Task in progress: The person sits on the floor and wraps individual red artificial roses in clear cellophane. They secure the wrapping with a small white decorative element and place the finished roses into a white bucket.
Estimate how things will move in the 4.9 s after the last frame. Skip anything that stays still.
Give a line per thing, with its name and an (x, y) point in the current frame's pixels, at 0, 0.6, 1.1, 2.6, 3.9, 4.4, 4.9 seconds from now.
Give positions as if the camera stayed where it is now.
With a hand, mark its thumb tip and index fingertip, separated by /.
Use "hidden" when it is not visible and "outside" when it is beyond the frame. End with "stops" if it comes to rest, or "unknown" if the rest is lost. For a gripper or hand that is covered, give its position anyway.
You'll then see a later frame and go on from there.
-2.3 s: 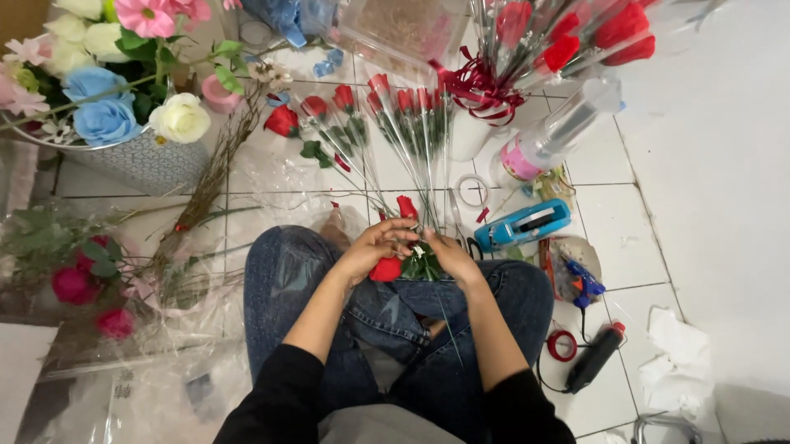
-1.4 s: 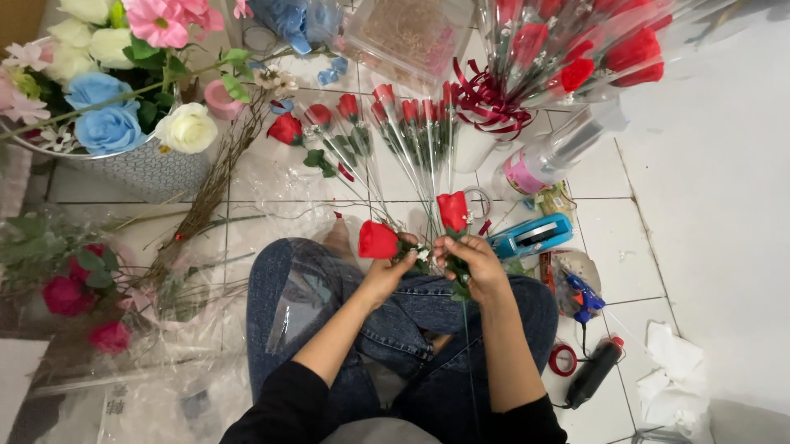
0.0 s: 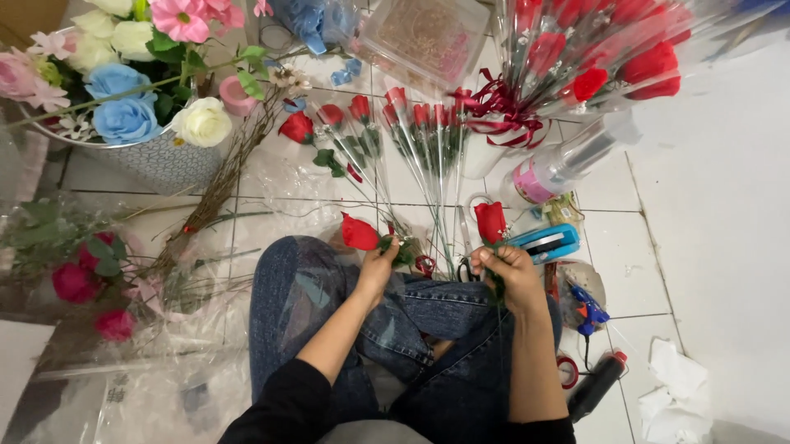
red artificial rose with white sprig: (492, 242) (472, 261) (448, 242) (316, 297) (332, 294) stops
red artificial rose with leaves: (377, 242) (406, 175) stops
clear cellophane sheet: (315, 296) (342, 284) (318, 308) (309, 304) (348, 291) (362, 278) (360, 278)
left hand: (396, 237)/(395, 239) (340, 240)/(338, 225) (293, 306)/(280, 307) (353, 370)/(362, 351) (343, 334)/(349, 317) (345, 339)/(359, 315) (350, 320)/(354, 316)
right hand: (479, 251)/(485, 261) (461, 271)/(463, 286) (460, 260)/(459, 244) (351, 294)/(333, 297) (376, 266)/(387, 269) (403, 234)/(400, 235) (390, 232)/(390, 225)

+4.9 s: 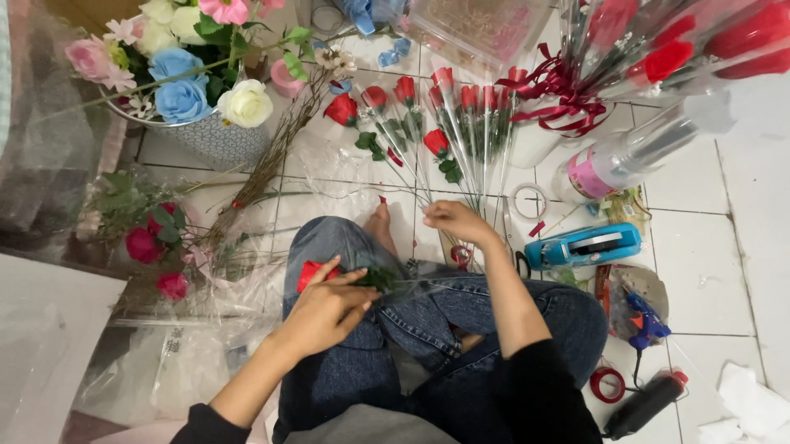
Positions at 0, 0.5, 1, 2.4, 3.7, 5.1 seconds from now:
red artificial rose with white sprig: (358, 279) (357, 275) (363, 281) (354, 276) (485, 151) (508, 214)
clear cellophane sheet: (383, 265) (378, 260) (382, 272) (379, 269) (493, 141) (517, 195)
left hand: (370, 306)/(375, 302) (371, 276)/(376, 271) (368, 266)/(376, 266) (349, 257)/(363, 262) (546, 233)/(522, 192) (515, 264)/(501, 243)
right hand: (422, 221)/(424, 213) (424, 205)/(424, 201) (405, 310)/(379, 293) (409, 293)/(423, 230) (497, 222)/(500, 229) (487, 219)/(606, 148)

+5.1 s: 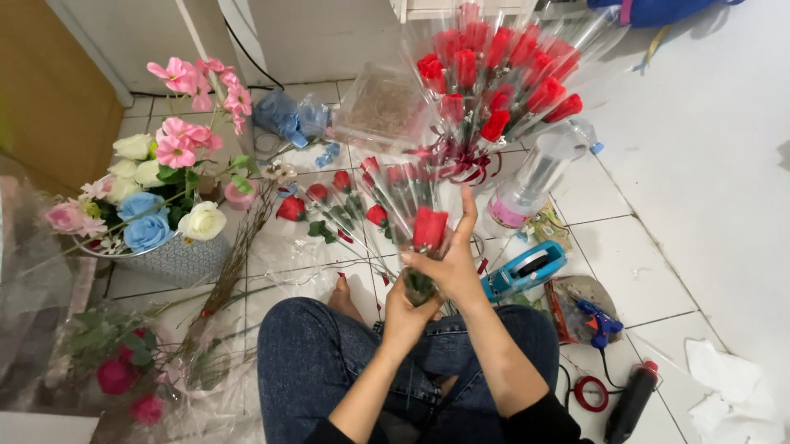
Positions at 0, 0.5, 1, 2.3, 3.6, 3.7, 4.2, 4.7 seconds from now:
red artificial rose with white sprig: (423, 253) (425, 267) (426, 282) (414, 268) (414, 270) (416, 271) (425, 256) (429, 248)
clear cellophane sheet: (425, 237) (427, 239) (430, 253) (418, 241) (415, 240) (418, 240) (432, 229) (435, 222)
left hand: (446, 293)/(431, 279) (442, 299)/(430, 290) (441, 335)/(440, 319) (421, 296)/(424, 286) (405, 299)/(419, 327) (401, 302)/(421, 326) (418, 337)/(424, 307) (411, 317)/(415, 307)
right hand: (402, 259)/(468, 187) (428, 186)/(439, 183) (414, 228)/(422, 239) (444, 216)/(460, 191) (388, 283)/(394, 277) (390, 280)/(398, 280) (402, 263)/(409, 247) (405, 251)/(412, 240)

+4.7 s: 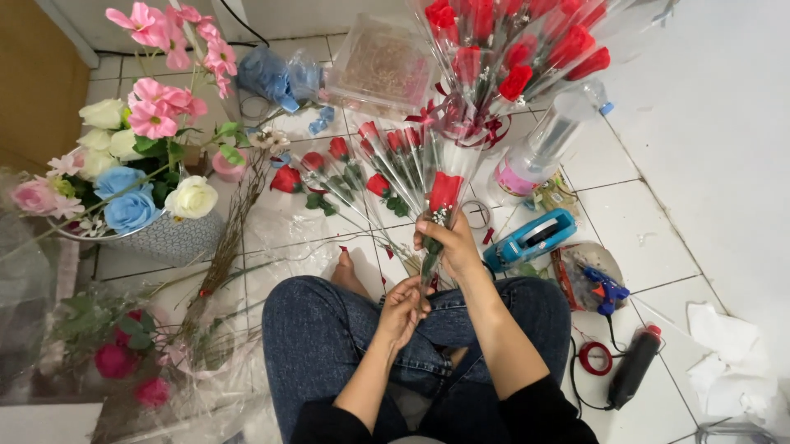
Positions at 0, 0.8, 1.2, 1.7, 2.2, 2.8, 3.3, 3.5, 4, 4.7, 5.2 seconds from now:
red artificial rose with white sprig: (438, 220) (440, 212) (431, 216) (439, 227) (433, 248) (376, 196) (393, 191) (390, 190) (386, 189) (379, 189) (378, 185)
clear cellophane sheet: (444, 191) (448, 185) (437, 190) (442, 203) (435, 219) (368, 166) (393, 164) (389, 163) (381, 163) (372, 161) (371, 159)
left hand: (419, 290)/(423, 279) (423, 283)/(422, 284) (439, 294)/(433, 275) (449, 286)/(443, 284) (432, 314)/(439, 318) (403, 251)/(397, 264) (416, 261)/(416, 269) (416, 260)/(414, 271) (420, 252)/(415, 270) (420, 247)/(414, 266) (417, 244)/(408, 260)
right hand: (416, 224)/(423, 212) (416, 209)/(435, 202) (409, 216)/(428, 203) (404, 142)/(428, 149) (413, 177)/(437, 181) (399, 317)/(396, 326) (403, 308)/(403, 321) (405, 308)/(403, 312) (414, 310)/(427, 325) (426, 312)/(424, 303) (415, 306)/(417, 293)

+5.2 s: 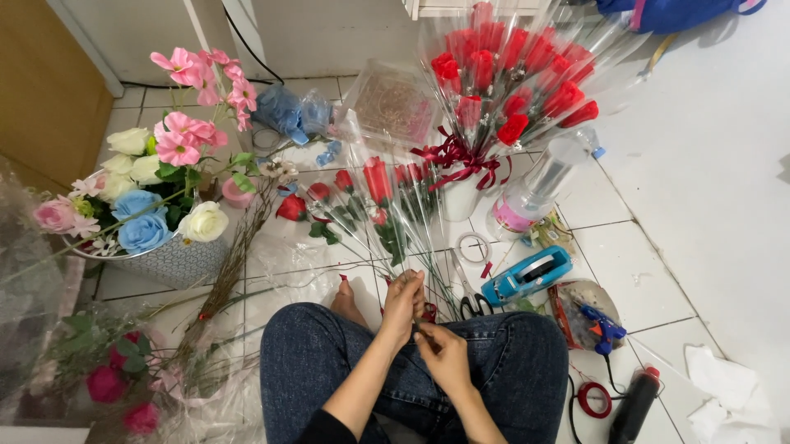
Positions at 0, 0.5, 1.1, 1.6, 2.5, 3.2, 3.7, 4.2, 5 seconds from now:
red artificial rose with white sprig: (385, 216) (428, 224) (380, 200) (390, 201) (424, 203) (404, 201) (406, 221) (361, 197) (392, 197)
clear cellophane sheet: (380, 191) (428, 198) (373, 180) (384, 178) (423, 176) (403, 173) (406, 192) (354, 174) (390, 171)
left hand: (421, 274)/(413, 290) (450, 298)/(448, 296) (414, 267)/(421, 266) (420, 270)/(429, 255) (423, 305)/(433, 305) (411, 299)/(422, 298) (414, 312)/(421, 309) (397, 285)/(406, 282) (405, 279)/(413, 275)
right hand: (417, 336)/(419, 324) (406, 257)/(411, 245) (426, 301)/(420, 304) (422, 302)/(423, 299) (401, 247)/(405, 232) (509, 273)/(527, 280) (513, 270)/(522, 283) (473, 280)/(473, 280) (429, 288)/(425, 285)

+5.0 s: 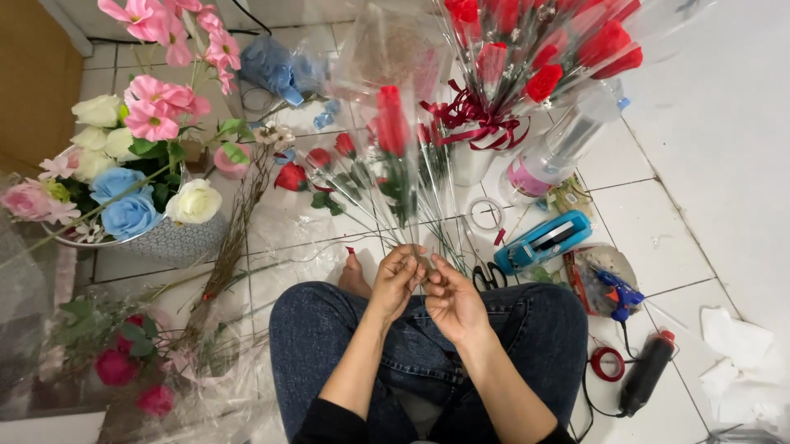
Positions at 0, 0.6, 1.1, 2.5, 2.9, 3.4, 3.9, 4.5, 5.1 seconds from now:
red artificial rose with white sprig: (397, 166) (412, 168) (420, 173) (428, 156) (432, 151) (429, 152) (427, 152) (420, 147) (415, 144)
clear cellophane sheet: (394, 136) (409, 133) (419, 138) (429, 126) (434, 118) (432, 117) (427, 116) (419, 110) (412, 110)
left hand: (414, 256)/(422, 250) (418, 255)/(427, 249) (421, 254)/(428, 251) (424, 265)/(434, 275) (392, 284)/(428, 265) (419, 259)/(424, 263) (415, 256)/(426, 259) (417, 251)/(414, 249) (414, 249)/(424, 254)
right hand: (439, 265)/(436, 262) (424, 259)/(430, 266) (422, 256)/(423, 263) (404, 221)/(413, 222) (400, 210)/(411, 214) (396, 206)/(406, 208) (394, 205)/(404, 209) (387, 199)/(400, 205) (385, 201)/(396, 203)

